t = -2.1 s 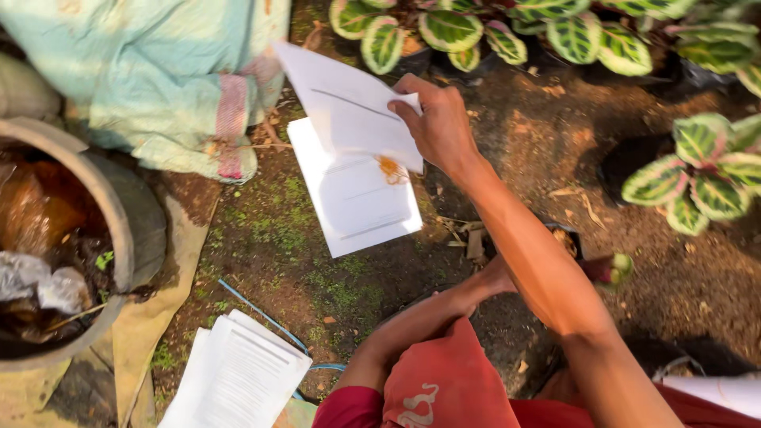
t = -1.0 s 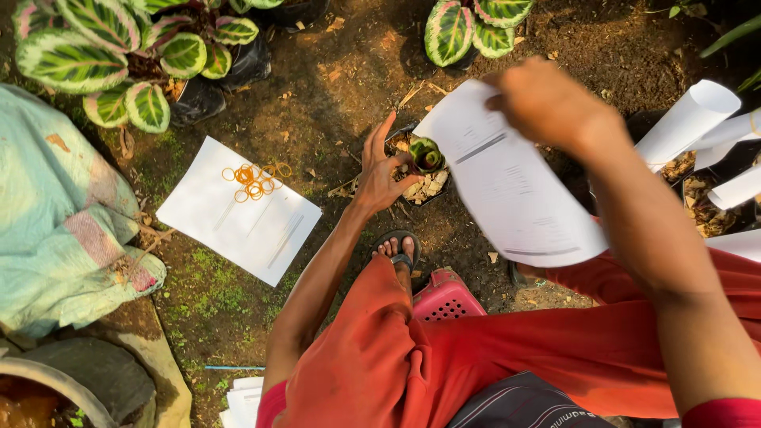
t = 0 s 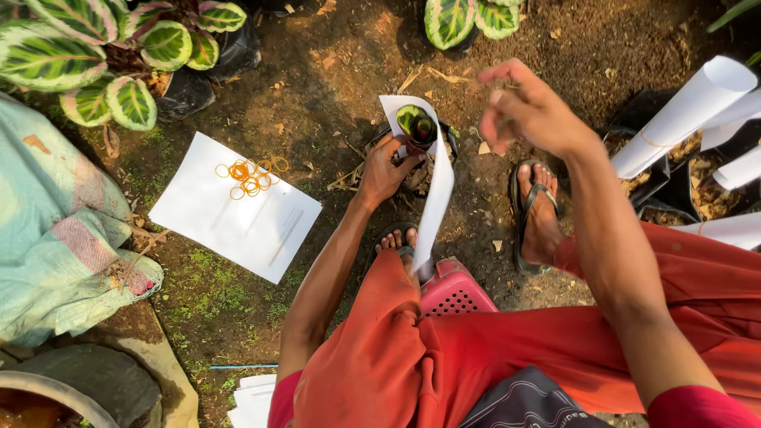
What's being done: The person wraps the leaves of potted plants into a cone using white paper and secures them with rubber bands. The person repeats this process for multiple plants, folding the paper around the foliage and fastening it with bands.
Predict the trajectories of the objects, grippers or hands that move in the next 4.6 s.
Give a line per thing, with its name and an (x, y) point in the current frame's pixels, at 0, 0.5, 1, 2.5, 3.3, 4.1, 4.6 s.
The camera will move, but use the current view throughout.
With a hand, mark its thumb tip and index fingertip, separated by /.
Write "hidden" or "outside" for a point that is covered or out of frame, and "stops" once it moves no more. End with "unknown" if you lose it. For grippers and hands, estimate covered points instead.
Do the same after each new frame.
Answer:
white printed paper sheet: (435, 184) (424, 176) (421, 149) (424, 117) (431, 117) (407, 117) (433, 145)
left hand: (421, 157)/(416, 143) (425, 156)/(419, 140) (426, 142)/(387, 87) (435, 157)/(408, 119) (433, 138)/(417, 122) (414, 141)/(422, 128) (382, 141)/(366, 131)
right hand: (481, 132)/(462, 85) (416, 171)/(411, 155) (412, 168)/(409, 137) (415, 171)/(413, 146) (447, 149)/(452, 137) (430, 182)/(423, 157) (413, 163)/(421, 135)

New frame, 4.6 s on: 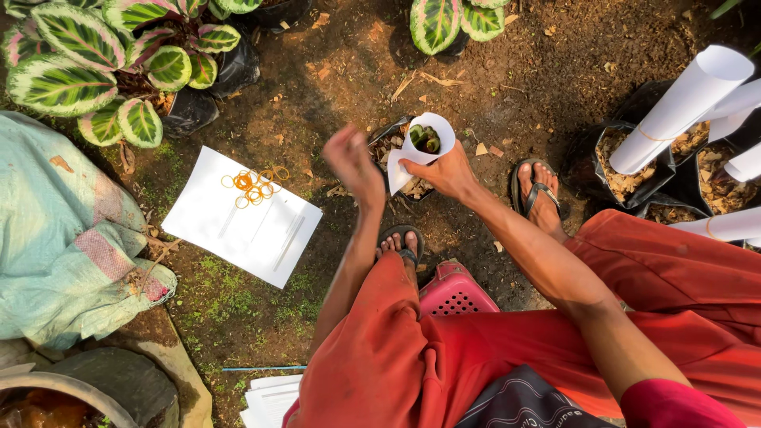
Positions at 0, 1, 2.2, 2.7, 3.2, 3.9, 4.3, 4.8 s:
white printed paper sheet: (423, 145) (415, 135) (432, 127) (432, 131) (437, 136) (402, 108) outside outside
calathea with rolled leaves in black polybag: (413, 155) (413, 155) (413, 155) (413, 155) (413, 155) (410, 137) (655, 94) outside
orange rubber band: hidden hidden hidden hidden hidden (406, 126) (751, 12) outside
left hand: (373, 143)/(358, 134) (435, 150)/(413, 116) (439, 150)/(413, 110) (422, 169)/(394, 124) (439, 161)/(428, 142) (370, 145)/(375, 159) (482, 87)/(468, 64) (676, 190)/(705, 155)
right hand: (403, 165)/(411, 135) (434, 148)/(443, 108) (404, 168)/(462, 87) (399, 163)/(420, 130) (410, 163)/(447, 127) (444, 168)/(442, 172) (679, 196)/(683, 213) outside

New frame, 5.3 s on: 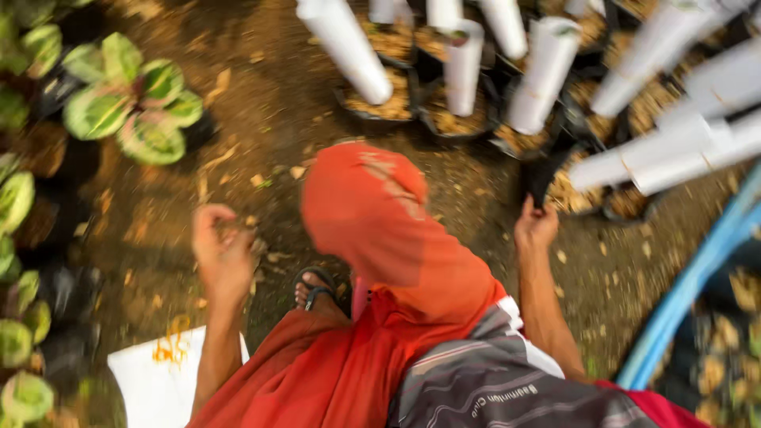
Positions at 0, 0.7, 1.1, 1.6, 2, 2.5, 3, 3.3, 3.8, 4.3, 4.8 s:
green and pink calathea in black polybag: (137, 105) (137, 105) (170, 121) (166, 209) (234, 213) (204, 245) (145, 263) (152, 256) stops
left hand: (249, 235)/(231, 217) (209, 298)/(201, 304) (251, 334)/(240, 335) (242, 323)/(232, 323) (218, 254)/(221, 267) (213, 284)/(217, 289) (205, 264)/(189, 259) (198, 248)/(186, 245) (206, 255)/(198, 245) (206, 255)/(208, 250) (196, 252)/(204, 251)
right hand: (548, 212)/(531, 217) (251, 161)/(259, 154) (205, 154)/(206, 165) (218, 201)/(214, 196) (292, 195)/(288, 197) (276, 239)/(270, 240) (206, 231)/(207, 229) (209, 242)/(204, 238) (205, 257)/(201, 247) (204, 246)/(202, 241) (213, 245)/(206, 243)

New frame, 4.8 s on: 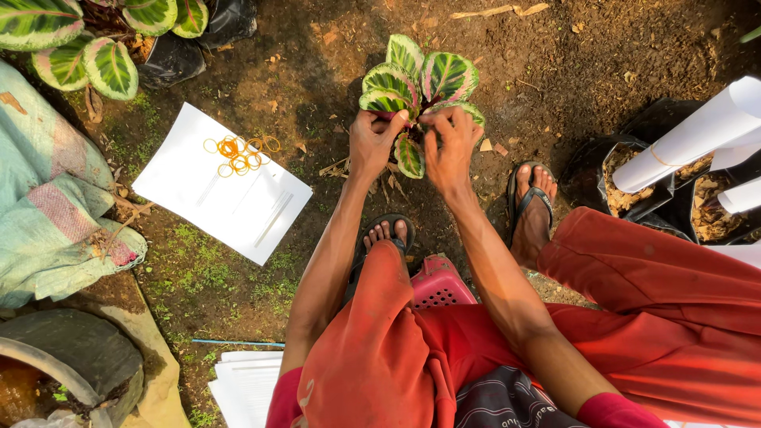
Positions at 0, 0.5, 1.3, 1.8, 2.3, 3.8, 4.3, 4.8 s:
left hand: (402, 113)/(398, 113) (396, 110)/(389, 116) (407, 123)/(399, 96) (406, 119)/(402, 111) (400, 117)/(398, 122) (406, 116)/(403, 101) (405, 112)/(406, 105) (406, 110)/(408, 108)
right hand: (427, 129)/(423, 120) (400, 145)/(403, 127) (411, 135)/(418, 131) (414, 121)/(420, 119) (399, 132)/(406, 126) (410, 121)/(421, 107) (407, 127)/(415, 122) (415, 129)/(426, 123)

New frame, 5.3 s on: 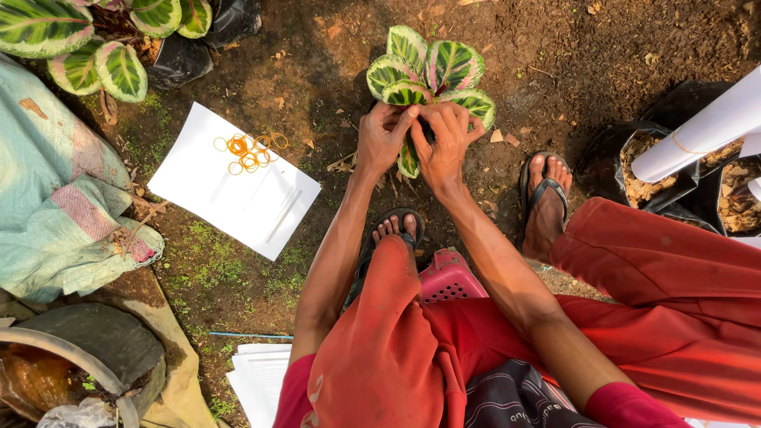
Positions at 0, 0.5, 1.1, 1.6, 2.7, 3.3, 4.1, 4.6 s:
right hand: (410, 120)/(418, 113) (413, 117)/(422, 111) (418, 113)/(422, 110) (415, 113)/(430, 102) (465, 126)/(478, 116) (448, 141)/(452, 122) (425, 125)/(432, 108) (417, 127)/(423, 108)

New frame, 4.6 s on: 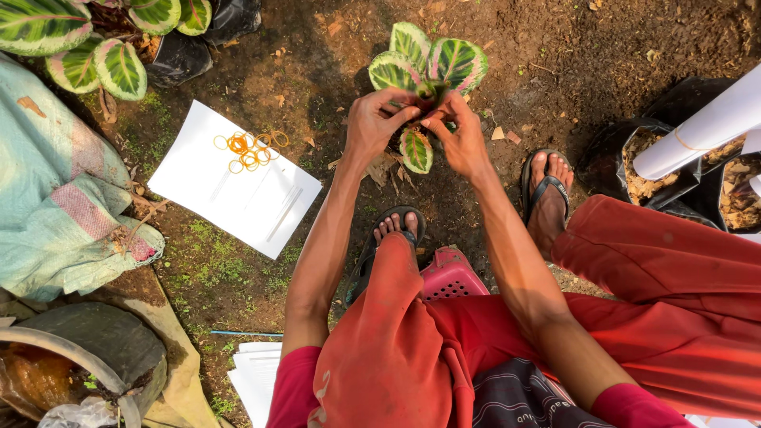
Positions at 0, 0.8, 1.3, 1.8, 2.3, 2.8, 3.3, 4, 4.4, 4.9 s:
left hand: (415, 113)/(413, 90) (418, 103)/(404, 90) (421, 116)/(419, 95) (427, 123)/(420, 100) (408, 113)/(385, 94) (415, 114)/(407, 114) (420, 114)/(419, 91) (427, 119)/(425, 105) (428, 112)/(422, 92) (422, 107)/(421, 98)
right hand: (423, 122)/(429, 102) (423, 116)/(424, 102) (424, 119)/(426, 94) (426, 118)/(436, 99) (432, 114)/(447, 110) (434, 108)/(454, 108) (429, 116)/(444, 111) (430, 112)/(435, 107) (435, 112)/(444, 115) (447, 149)/(443, 142)

